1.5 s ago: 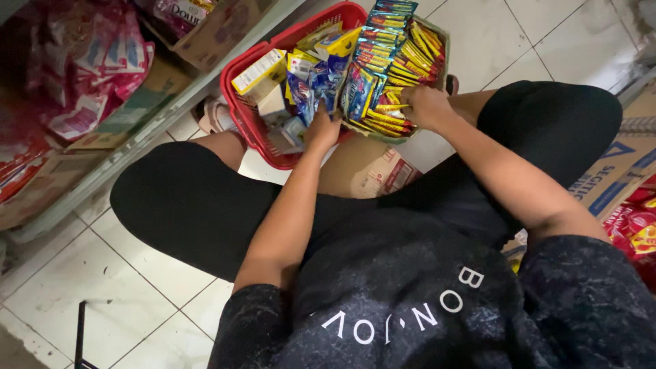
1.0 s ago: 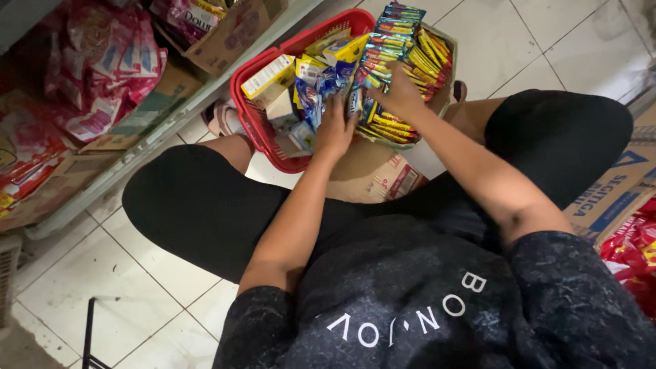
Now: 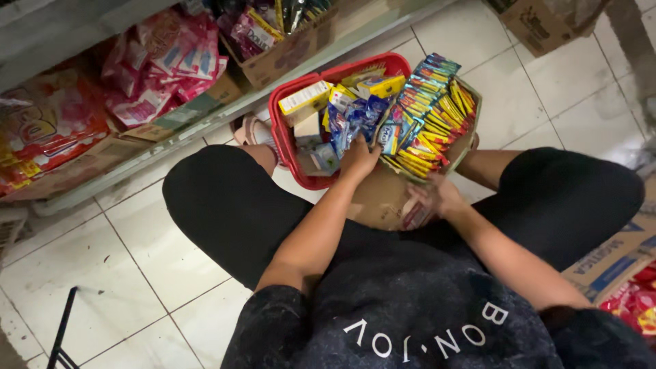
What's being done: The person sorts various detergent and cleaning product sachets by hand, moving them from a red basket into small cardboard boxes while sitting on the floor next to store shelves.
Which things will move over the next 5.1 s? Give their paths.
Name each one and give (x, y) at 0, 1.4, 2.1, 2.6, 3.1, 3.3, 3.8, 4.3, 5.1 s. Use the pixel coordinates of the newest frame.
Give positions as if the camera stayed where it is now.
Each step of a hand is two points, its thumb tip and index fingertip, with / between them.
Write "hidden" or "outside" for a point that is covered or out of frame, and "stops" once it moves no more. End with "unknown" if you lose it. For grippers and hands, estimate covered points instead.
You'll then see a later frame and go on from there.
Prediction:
small green box of yellow and blue sachets: (430, 121) outside outside outside stops
red plastic basket: (340, 120) (340, 120) (340, 120) (340, 120) (347, 86) (346, 83) (341, 92) (308, 98) (308, 98)
bunch of blue Wings sachets: hidden hidden hidden hidden hidden hidden hidden (328, 105) (309, 105)
left hand: (379, 146)/(360, 134) (381, 25)/(388, 17) outside (308, 82)/(287, 60) (282, 115)/(275, 117) (290, 112)/(280, 112) (305, 138)/(297, 132) (333, 128)/(325, 121) (310, 113)/(300, 102)
right hand: (424, 175)/(416, 173) outside outside (329, 17)/outside (358, 55)/(360, 52) (404, 59)/(412, 53) (386, 83)/(400, 78) (340, 99)/(332, 76) (314, 107)/(305, 102)

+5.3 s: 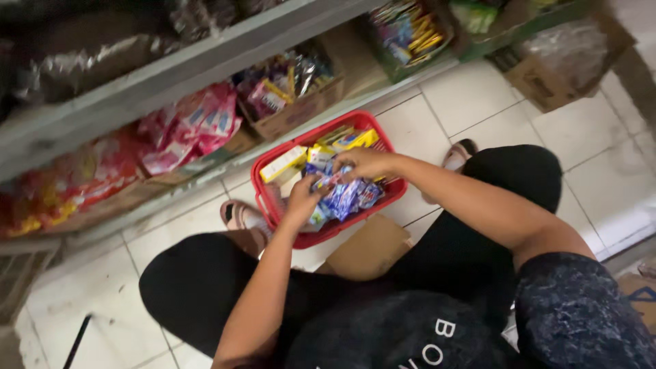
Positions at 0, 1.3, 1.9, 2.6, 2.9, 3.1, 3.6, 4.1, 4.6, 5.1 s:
cardboard box of Downy sachets: hidden hidden outside outside outside outside (568, 70) (622, 176) (465, 164) (444, 126)
bunch of blue Wings sachets: (338, 184) (383, 129) (384, 148) (363, 169) (384, 154) (427, 120) hidden hidden hidden hidden
left hand: (328, 188)/(323, 178) (366, 133)/(373, 130) (362, 163)/(372, 144) (342, 166)/(350, 158) (368, 155)/(368, 125) (421, 101)/(425, 68) (457, 95)/(447, 79) (535, 219)/(500, 158) (425, 190)/(423, 180) (432, 157)/(413, 148)

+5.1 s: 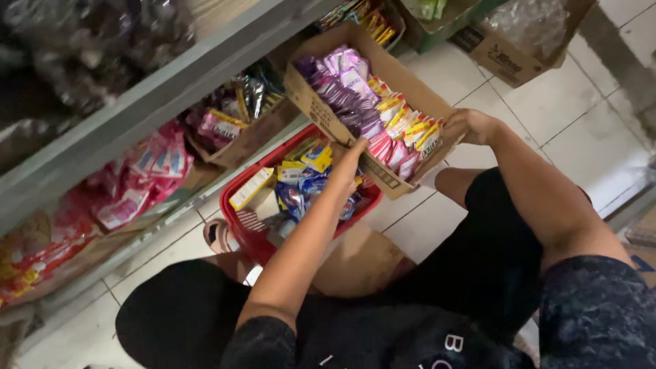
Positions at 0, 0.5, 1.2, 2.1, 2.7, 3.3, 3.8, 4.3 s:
cardboard box of Downy sachets: (371, 108) (375, 115) (379, 106) (346, 81) (333, 72) (313, 76) stops
bunch of blue Wings sachets: hidden hidden hidden (340, 171) (282, 210) (301, 193) (280, 182) (282, 180)
left hand: (365, 139)/(351, 136) (377, 158)/(350, 147) (370, 131)/(357, 131) (330, 167)/(333, 159) (270, 214)/(264, 199) (287, 187)/(286, 184) (250, 189)/(254, 181) (273, 194)/(275, 185)
right hand: (450, 120)/(443, 122) (456, 117)/(448, 117) (464, 124)/(455, 127) (393, 63)/(407, 60) (328, 98)/(322, 103) (303, 191)/(296, 182) (297, 190)/(291, 182) (300, 179)/(293, 168)

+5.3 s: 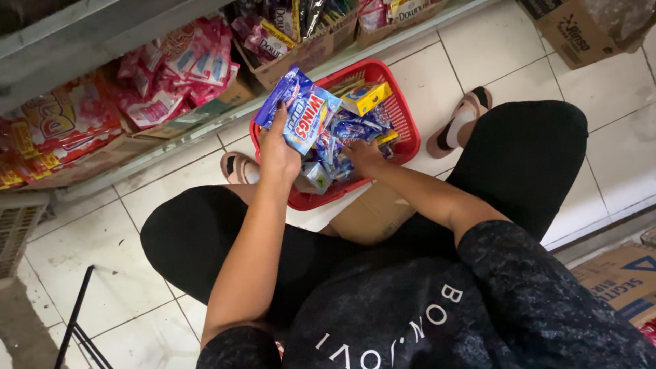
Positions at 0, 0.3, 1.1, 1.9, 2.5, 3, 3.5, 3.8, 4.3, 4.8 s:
bunch of blue Wings sachets: (299, 110) (295, 112) (331, 113) (334, 113) (328, 131) (336, 124) (327, 128) (321, 129) (331, 129) (326, 114)
blue Wings sachet: (354, 128) (355, 135) (359, 130) (394, 107) (331, 121) (340, 119) (330, 127) (324, 130) (334, 132) (327, 118)
left hand: (281, 108)/(287, 99) (281, 111)/(284, 102) (338, 137)/(335, 123) (333, 128)/(335, 118) (305, 131)/(321, 125) (323, 135)/(313, 120) (306, 137)/(300, 124) (297, 137)/(290, 122) (318, 125)/(326, 127) (289, 116)/(301, 118)
right hand: (350, 175)/(345, 153) (362, 168)/(350, 159) (369, 113)/(363, 98) (411, 102)/(409, 83) (352, 143)/(345, 135) (348, 144)/(338, 128) (337, 147)/(325, 132) (325, 137)/(318, 122) (332, 127)/(326, 120) (335, 102)/(328, 102)

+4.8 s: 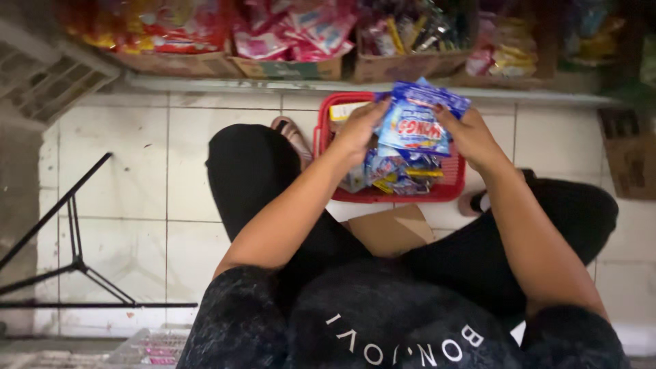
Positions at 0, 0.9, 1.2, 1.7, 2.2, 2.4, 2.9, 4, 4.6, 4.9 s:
bunch of blue Wings sachets: (420, 119) (428, 105) (423, 124) (395, 142) stops
blue Wings sachet: (419, 123) (419, 113) (409, 130) (392, 145) stops
green box of Sunlight pouches: hidden hidden hidden hidden hidden hidden hidden (588, 160) (648, 231) (498, 176)
left hand: (388, 103)/(395, 111) (403, 111)/(406, 106) (395, 109)/(392, 96) (392, 113)/(392, 115) (384, 86)/(429, 97) (389, 77)/(419, 78) (427, 111)/(432, 101) (513, 156)/(547, 94) (587, 124)/(597, 85) (482, 125)/(482, 141)
right hand: (438, 111)/(430, 109) (426, 118)/(429, 100) (426, 133)/(437, 108) (430, 124)/(432, 115) (413, 135)/(427, 106) (425, 158)/(443, 130) (569, 109)/(589, 80) (622, 159)/(612, 160) (570, 293)/(579, 277) (526, 245)/(523, 231)

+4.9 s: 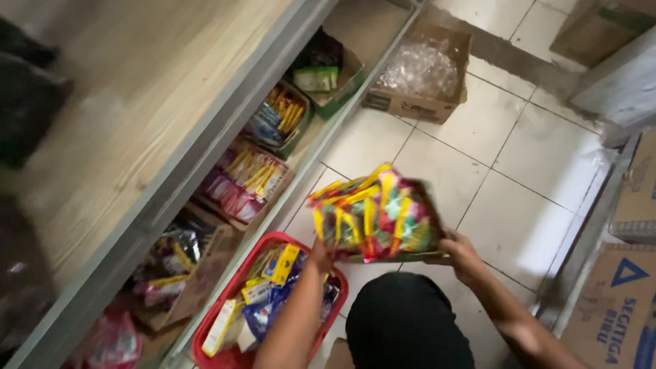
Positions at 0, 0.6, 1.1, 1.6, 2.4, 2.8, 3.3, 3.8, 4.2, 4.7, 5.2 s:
red plastic basket: (270, 304) (270, 304) (270, 304) (270, 304) (270, 304) (270, 304) (270, 304) (248, 316) (239, 342) (249, 333) (246, 330)
green box of Sunlight pouches: (376, 218) (275, 254) outside outside outside outside outside outside stops
left hand: (327, 214)/(342, 213) (238, 314)/(246, 290) outside outside outside outside outside outside outside outside outside
right hand: (440, 245)/(431, 230) (374, 225)/(358, 213) (341, 284)/(328, 282) (326, 315)/(321, 314) (257, 363)/(257, 356) outside/(248, 366) outside/(236, 368) (265, 358)/(254, 332) outside (255, 306)/(244, 292) (275, 296)/(278, 277)

